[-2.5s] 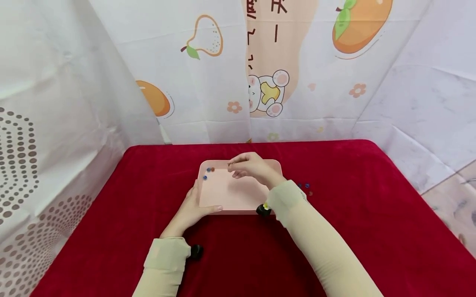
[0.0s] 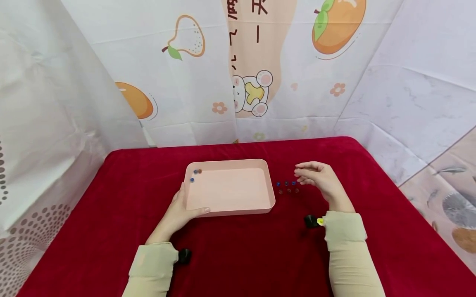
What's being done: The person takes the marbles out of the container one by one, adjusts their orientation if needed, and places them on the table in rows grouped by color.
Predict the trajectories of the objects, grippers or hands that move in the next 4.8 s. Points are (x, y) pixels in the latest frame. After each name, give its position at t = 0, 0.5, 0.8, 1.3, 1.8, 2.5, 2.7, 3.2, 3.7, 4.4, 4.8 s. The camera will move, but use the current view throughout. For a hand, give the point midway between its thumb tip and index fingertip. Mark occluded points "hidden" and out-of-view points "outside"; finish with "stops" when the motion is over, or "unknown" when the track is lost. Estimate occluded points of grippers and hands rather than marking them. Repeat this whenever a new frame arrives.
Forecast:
brown glass marble: (296, 175) (302, 180) (306, 184) (306, 189) stops
right hand: (295, 169) (303, 176) (306, 179) (306, 183) (303, 187) (303, 188) (303, 188) (302, 189) (303, 182) (298, 173) (291, 172)

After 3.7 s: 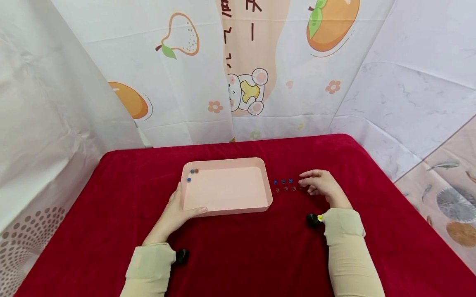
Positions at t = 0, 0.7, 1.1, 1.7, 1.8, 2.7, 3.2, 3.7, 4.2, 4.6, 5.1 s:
right hand: (300, 180) (294, 171) (288, 170) (279, 172) (279, 173) (266, 177) (253, 177) (238, 178) (225, 177) (213, 174) (205, 171)

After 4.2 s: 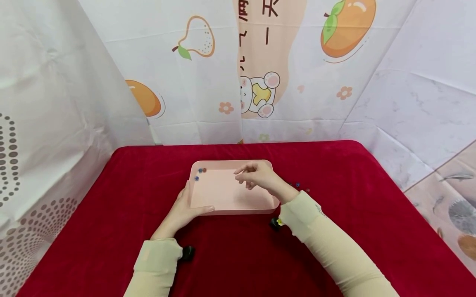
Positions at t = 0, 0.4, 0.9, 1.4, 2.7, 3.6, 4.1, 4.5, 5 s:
blue glass marble: (196, 178) (196, 178) (196, 178) (196, 178) (196, 178) hidden hidden hidden (207, 172)
right hand: (234, 177) (223, 174) (214, 171) (209, 167) (195, 177) (191, 182) (193, 184) (194, 184) (203, 174)

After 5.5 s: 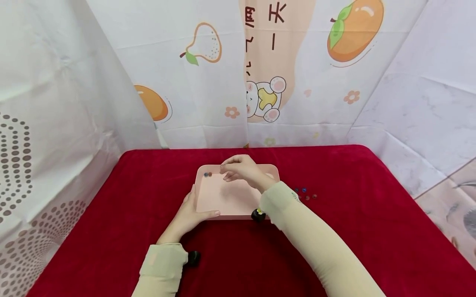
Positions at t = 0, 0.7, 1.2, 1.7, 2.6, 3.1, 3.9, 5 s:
blue glass marble: (222, 167) (241, 171) (256, 177) (262, 180) (273, 180) (285, 180) (306, 180) (313, 188)
right hand: (218, 169) (238, 173) (254, 181) (261, 183) (273, 183) (283, 180) (304, 179) (313, 187)

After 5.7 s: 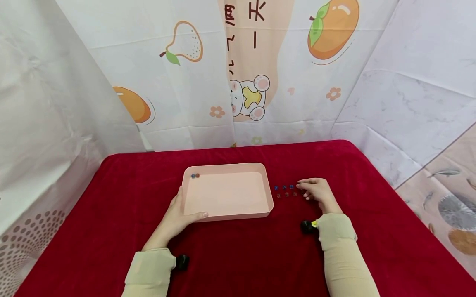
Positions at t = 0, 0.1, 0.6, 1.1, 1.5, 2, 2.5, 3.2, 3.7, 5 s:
right hand: (298, 185) (297, 185) (299, 186) (302, 180) (304, 175) (304, 168) (299, 164) (286, 165) (274, 170) (246, 185)

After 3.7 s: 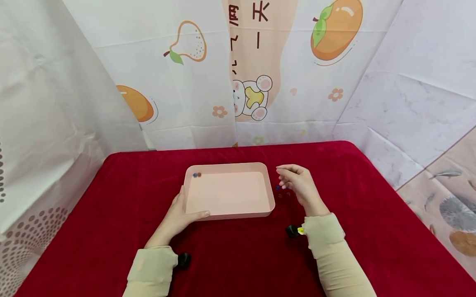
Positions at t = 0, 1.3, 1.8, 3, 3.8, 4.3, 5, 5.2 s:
right hand: (276, 169) (249, 184) (240, 184) (210, 159) (194, 163) (195, 169) (194, 175) (194, 175)

